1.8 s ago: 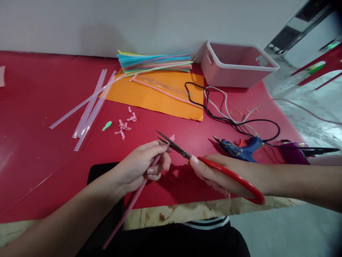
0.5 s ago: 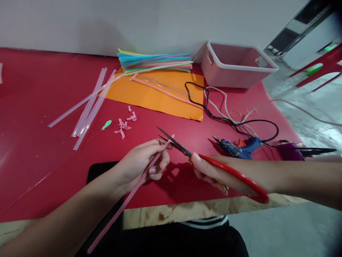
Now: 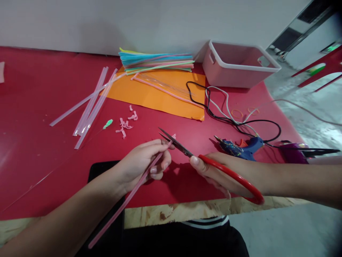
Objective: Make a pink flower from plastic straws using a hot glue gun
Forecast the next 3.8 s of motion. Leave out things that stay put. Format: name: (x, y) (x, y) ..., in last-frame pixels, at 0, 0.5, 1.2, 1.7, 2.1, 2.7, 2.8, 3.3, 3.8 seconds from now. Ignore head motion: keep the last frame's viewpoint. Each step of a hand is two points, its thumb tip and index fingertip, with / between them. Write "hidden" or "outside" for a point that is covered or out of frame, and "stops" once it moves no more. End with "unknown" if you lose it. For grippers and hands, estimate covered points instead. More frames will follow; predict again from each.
red and yellow scissors: (202, 161) (203, 156) (212, 159) (209, 103) (206, 105) stops
long pink straw: (133, 193) (131, 193) (148, 181) (135, 161) (175, 92) (149, 95) stops
blue hot glue gun: (242, 148) (242, 148) (242, 148) (242, 148) (242, 148) (245, 155) (248, 156) (292, 145) (286, 131)
wire stem with green bud: (108, 124) (108, 124) (108, 124) (108, 124) (108, 124) (108, 124) (107, 124) (102, 104) (190, 133)
left hand: (170, 146)/(166, 154) (162, 140)/(165, 145) (175, 146)/(169, 137) (145, 100)/(158, 105) (174, 90)/(175, 84) (99, 130)/(92, 127) (100, 131)/(96, 132) (93, 122)/(98, 122) (178, 145)/(177, 146)
right hand: (186, 162)/(212, 183) (191, 147)/(201, 178) (213, 131)/(223, 200) (202, 114)/(218, 109) (213, 111)/(211, 107) (255, 153)/(233, 148) (255, 152)/(235, 146) (241, 144)/(239, 130) (225, 140)/(226, 135)

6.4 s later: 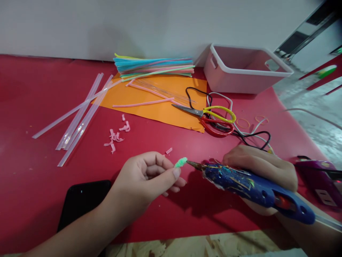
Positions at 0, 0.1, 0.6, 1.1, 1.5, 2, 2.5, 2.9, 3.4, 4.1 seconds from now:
blue hot glue gun: (251, 187) (252, 187) (250, 186) (252, 185) (250, 190) (253, 188) (254, 185) (254, 185) (262, 185) (263, 192)
left hand: (181, 169)/(175, 176) (181, 169)/(175, 175) (185, 172)/(177, 175) (182, 168)/(176, 175) (182, 168)/(179, 177) (183, 167)/(180, 179) (184, 167)/(180, 179) (184, 167)/(181, 180) (181, 164)/(179, 175) (170, 164)/(173, 165)
right hand: (239, 177)/(227, 168) (239, 178)/(227, 169) (239, 179)/(227, 169) (236, 178)/(229, 170) (234, 180)/(226, 171) (234, 175)/(227, 169) (232, 175)/(228, 170) (235, 179)/(228, 172) (239, 179)/(233, 172) (239, 177)/(234, 173)

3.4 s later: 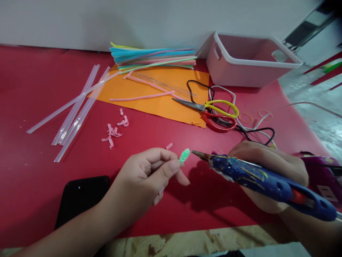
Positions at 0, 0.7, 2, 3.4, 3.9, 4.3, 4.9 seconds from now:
blue hot glue gun: (265, 181) (275, 191) (268, 192) (249, 175) (240, 171) stops
wire stem with green bud: (184, 156) (184, 157) (184, 160) (175, 147) (149, 128) (151, 129) (163, 141)
small pink straw piece: (169, 146) (169, 146) (169, 146) (169, 146) (169, 146) (167, 144) (180, 125)
left hand: (181, 159)/(179, 171) (170, 159)/(172, 160) (172, 162)/(173, 162) (172, 149)/(172, 164) (150, 139)/(148, 143) (151, 140)/(147, 145) (161, 143)/(157, 154)
right hand: (241, 175)/(235, 168) (241, 173)/(236, 169) (241, 174)/(236, 170) (234, 167)/(229, 155) (252, 156)/(230, 146) (172, 147)/(171, 151) (186, 123)/(180, 117)

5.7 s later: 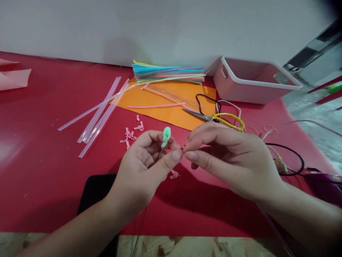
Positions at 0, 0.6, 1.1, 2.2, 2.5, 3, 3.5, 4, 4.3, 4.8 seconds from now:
wire stem with green bud: (166, 136) (165, 136) (182, 148) (185, 155) (184, 158) (185, 159) (187, 161) (188, 160) (187, 158) (157, 135)
small pink straw piece: (183, 151) (185, 158) (194, 148) (190, 155) (190, 156) (191, 158) (192, 160) (192, 159) (193, 158) (157, 126)
left hand: (183, 152)/(173, 143) (189, 162)/(179, 151) (180, 152)/(191, 166) (182, 156)/(184, 180) (185, 163)/(180, 184) (189, 164)/(183, 182) (190, 165)/(185, 187) (188, 165)/(175, 187) (187, 163)/(178, 186) (168, 135)/(159, 152)
right hand: (186, 154)/(188, 154) (189, 159)/(190, 163) (199, 143)/(198, 148) (198, 154)/(194, 156) (198, 153)/(193, 155) (201, 155)/(194, 156) (203, 152)/(197, 158) (200, 156)/(198, 157) (205, 148)/(202, 152) (176, 161)/(177, 164)

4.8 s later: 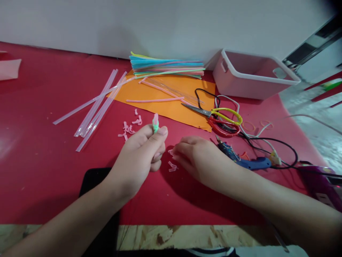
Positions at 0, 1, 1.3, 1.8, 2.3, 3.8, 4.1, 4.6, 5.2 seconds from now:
wire stem with green bud: (156, 128) (159, 131) (166, 131) (168, 130) (174, 135) (179, 140) (182, 143) (184, 142) (185, 147)
small pink straw piece: (156, 119) (160, 122) (169, 126) (172, 128) (172, 130) (178, 136) (181, 139) (183, 140) (185, 143)
small pink straw piece: (172, 152) (184, 137) (186, 134) (190, 132) (190, 140) (198, 137) (188, 142) (187, 143) (188, 146)
left hand: (167, 128)/(158, 145) (172, 134)/(164, 147) (170, 131)/(176, 148) (171, 133)/(176, 151) (171, 133)/(174, 162) (178, 137)/(180, 167) (180, 142)/(185, 171) (180, 143)/(189, 172) (183, 146)/(192, 174)
right hand: (174, 154)/(176, 157) (191, 139)/(187, 135) (191, 135)/(190, 131) (193, 131)/(197, 127) (193, 141)/(197, 136) (195, 133)/(197, 135) (186, 140)/(189, 138) (183, 139)/(188, 144) (183, 141)/(190, 145)

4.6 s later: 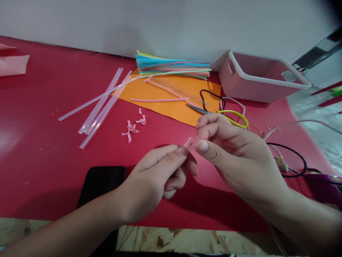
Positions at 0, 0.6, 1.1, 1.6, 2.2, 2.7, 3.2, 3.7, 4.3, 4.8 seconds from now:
wire stem with green bud: (190, 144) (191, 150) (191, 152) (190, 151) (193, 158) (193, 160) (195, 163) (194, 163) (195, 165) (197, 166)
small pink straw piece: (189, 142) (191, 145) (191, 147) (191, 146) (196, 154) (197, 156) (199, 160) (198, 162) (200, 161) (203, 161)
small pink straw piece: (194, 146) (195, 149) (195, 150) (197, 149) (199, 158) (200, 159) (201, 162) (199, 163) (199, 164) (205, 164)
left hand: (186, 145)/(194, 175) (189, 148)/(198, 178) (190, 151)/(196, 181) (190, 154)/(190, 181) (197, 160)/(192, 187) (194, 167)/(185, 186) (194, 169)/(188, 188) (195, 171)/(193, 185) (194, 172)/(193, 184) (197, 173)/(196, 187)
right hand: (190, 141)/(195, 147) (190, 144)/(196, 148) (189, 148)/(195, 150) (197, 143)/(196, 133) (206, 149)/(203, 158) (204, 153)/(206, 157) (204, 158)/(204, 157) (209, 160)/(200, 161) (205, 164)/(197, 164) (217, 160)/(207, 156)

